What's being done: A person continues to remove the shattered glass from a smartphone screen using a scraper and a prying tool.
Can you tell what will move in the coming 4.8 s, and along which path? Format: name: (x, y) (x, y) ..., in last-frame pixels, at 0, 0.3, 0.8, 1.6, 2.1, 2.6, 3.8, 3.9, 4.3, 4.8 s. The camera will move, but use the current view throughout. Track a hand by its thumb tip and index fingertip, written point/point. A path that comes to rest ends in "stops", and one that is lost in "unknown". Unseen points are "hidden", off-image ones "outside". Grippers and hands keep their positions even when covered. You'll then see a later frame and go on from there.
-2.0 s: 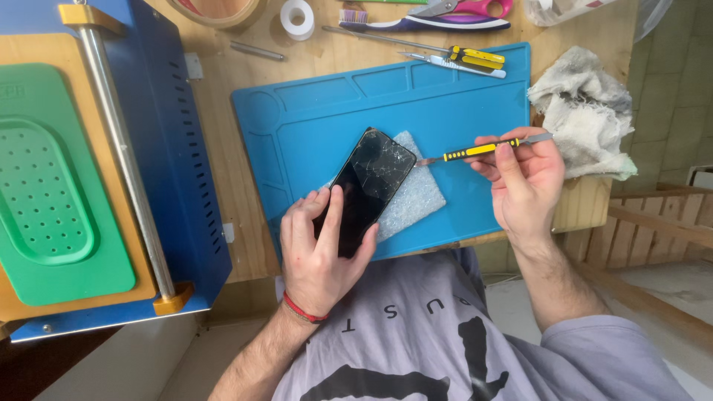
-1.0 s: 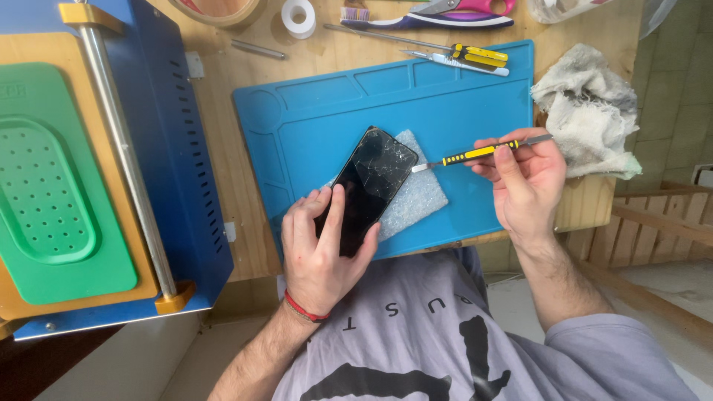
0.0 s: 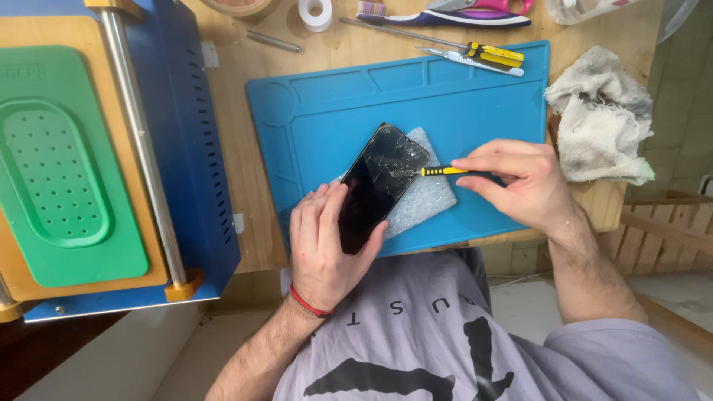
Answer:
black smartphone: (375, 186) (378, 186) (377, 187) (379, 186) (381, 186) (381, 187) (380, 187) (377, 176) (377, 162) (378, 162)
yellow and black prying tool: (458, 170) (449, 180) (447, 190) (449, 194) (452, 201) (452, 206) (447, 203) (451, 192) (459, 165) (459, 170)
white foam pad: (407, 189) (407, 189) (407, 189) (407, 189) (407, 189) (407, 189) (407, 189) (406, 181) (408, 163) (408, 162)
left hand: (381, 219)/(344, 185) (381, 218)/(343, 196) (382, 217)/(344, 193) (380, 217)/(352, 189) (380, 218)/(352, 190) (379, 216)/(353, 189) (378, 217)/(352, 189) (385, 212)/(351, 180) (395, 223)/(360, 180) (395, 229)/(363, 184)
right hand: (455, 174)/(451, 162) (444, 176)/(445, 179) (446, 188)/(444, 187) (448, 191)/(446, 187) (452, 199)/(449, 196) (452, 205)/(449, 204) (448, 200)/(443, 199) (453, 191)/(450, 187) (461, 159)/(457, 159) (463, 164)/(458, 164)

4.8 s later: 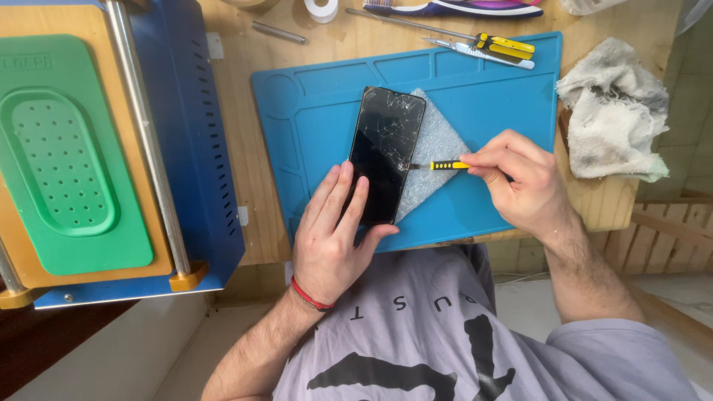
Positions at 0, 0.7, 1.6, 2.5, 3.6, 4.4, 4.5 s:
yellow and black prying tool: (466, 165) (463, 173) (463, 174) (459, 176) (455, 174) (444, 186) (443, 186)
right hand: (470, 159)/(464, 158) (465, 166)/(460, 164) (450, 174)/(444, 162) (445, 172)/(442, 167) (442, 172)/(436, 168) (436, 182)/(428, 173) (433, 182)/(427, 172)

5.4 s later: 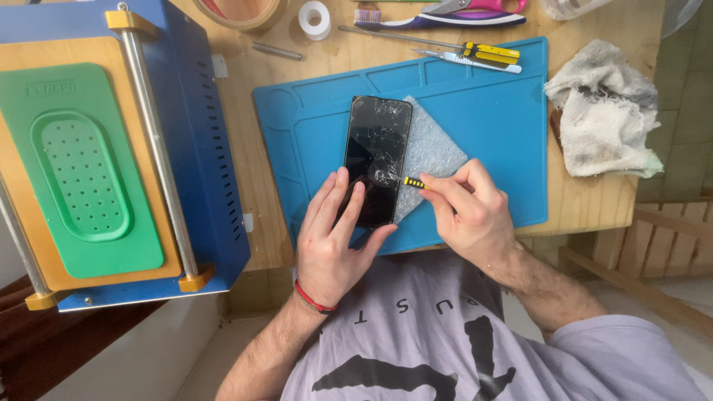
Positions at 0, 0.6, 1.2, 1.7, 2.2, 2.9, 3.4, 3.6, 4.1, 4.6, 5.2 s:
yellow and black prying tool: (438, 189) (435, 180) (434, 185) (445, 182) (446, 167) (447, 185) (446, 189) (442, 193) (438, 204) (445, 194) (445, 194)
right hand: (427, 186)/(421, 175) (425, 177)/(418, 168) (424, 183)/(422, 170) (432, 180)/(429, 171) (436, 166)/(428, 165) (434, 188)/(427, 179) (435, 191)/(426, 183) (430, 196)/(423, 188) (424, 205)/(417, 194) (436, 196)/(429, 186) (431, 199)/(424, 191)

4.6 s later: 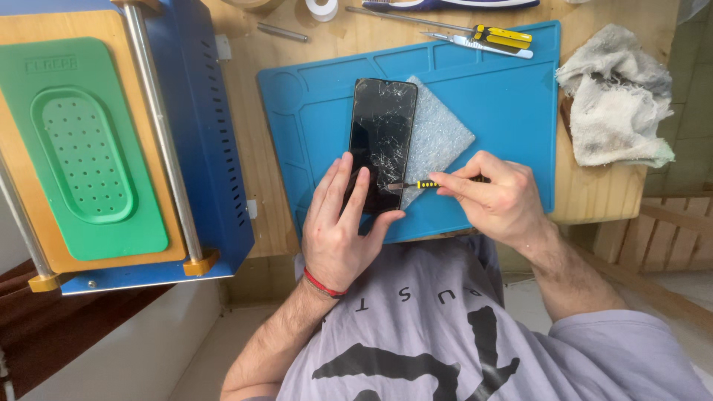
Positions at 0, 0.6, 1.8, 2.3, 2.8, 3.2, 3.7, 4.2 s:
black smartphone: (380, 146) (380, 146) (379, 146) (380, 146) (401, 143) (396, 152) (397, 170) (379, 102)
yellow and black prying tool: (451, 182) (452, 181) (428, 203) (447, 210) (493, 206) (515, 206) (513, 141) (489, 169)
white foam pad: (413, 141) (414, 142) (414, 142) (415, 141) (430, 136) (430, 136) (411, 117) (396, 124)
left hand: (404, 209)/(367, 169) (405, 210)/(367, 169) (404, 213)/(367, 169) (405, 223)/(370, 172) (410, 220)/(412, 196) (390, 164)/(424, 157) (408, 210)/(430, 148) (412, 128)/(380, 72)
right hand: (442, 183)/(435, 173) (437, 186)/(430, 178) (417, 207)/(412, 199) (436, 210)/(431, 202) (485, 203)/(482, 197) (507, 203)/(502, 195) (499, 132)/(499, 155) (442, 176)/(477, 172)

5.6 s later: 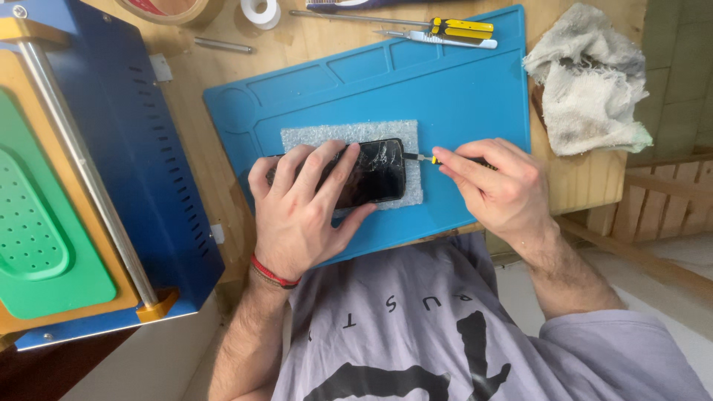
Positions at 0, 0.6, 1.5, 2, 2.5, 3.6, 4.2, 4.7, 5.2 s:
black smartphone: (336, 176) (334, 179) (333, 180) (333, 179) (343, 174) (343, 174) (339, 163) stops
yellow and black prying tool: (459, 163) (447, 150) (446, 175) (446, 195) (446, 176) (438, 187) (429, 149) (423, 164) (422, 157)
white foam pad: (352, 165) (352, 165) (352, 165) (352, 165) (344, 158) (345, 159) (336, 145) stops
left hand: (377, 197)/(354, 148) (374, 197)/(352, 149) (375, 198)/(352, 151) (373, 196)/(352, 152) (379, 180)/(335, 146) (380, 180)/(334, 147) (356, 196)/(325, 165) (355, 190)/(325, 166) (353, 190)/(325, 166)
right hand: (446, 158)/(436, 154) (438, 142)/(419, 155) (442, 163)/(420, 172) (433, 184)/(421, 186) (434, 165)/(419, 164) (420, 178)/(411, 170) (407, 140)/(409, 138) (405, 156)/(404, 156) (406, 149)/(399, 151)

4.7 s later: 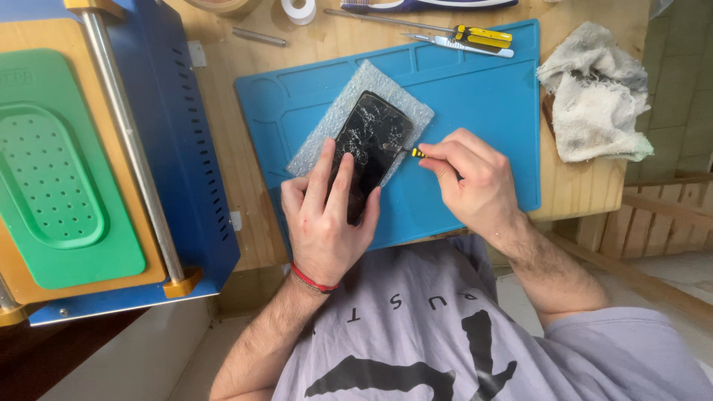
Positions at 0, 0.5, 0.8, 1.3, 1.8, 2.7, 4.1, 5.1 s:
yellow and black prying tool: (441, 162) (440, 155) (439, 156) (434, 160) (423, 172) (423, 181) (426, 192) (433, 165)
left hand: (375, 183)/(349, 158) (373, 183)/(349, 158) (373, 183)/(349, 158) (373, 185)/(350, 159) (373, 185)/(349, 158) (372, 200)/(337, 164) (357, 210)/(305, 173) (343, 222)/(308, 207)
right hand: (424, 153)/(424, 153) (425, 147)/(419, 148) (419, 155)/(419, 151) (415, 149)/(415, 151) (404, 161)/(408, 159) (404, 176)/(404, 173) (406, 186)/(404, 183) (508, 58)/(510, 42)

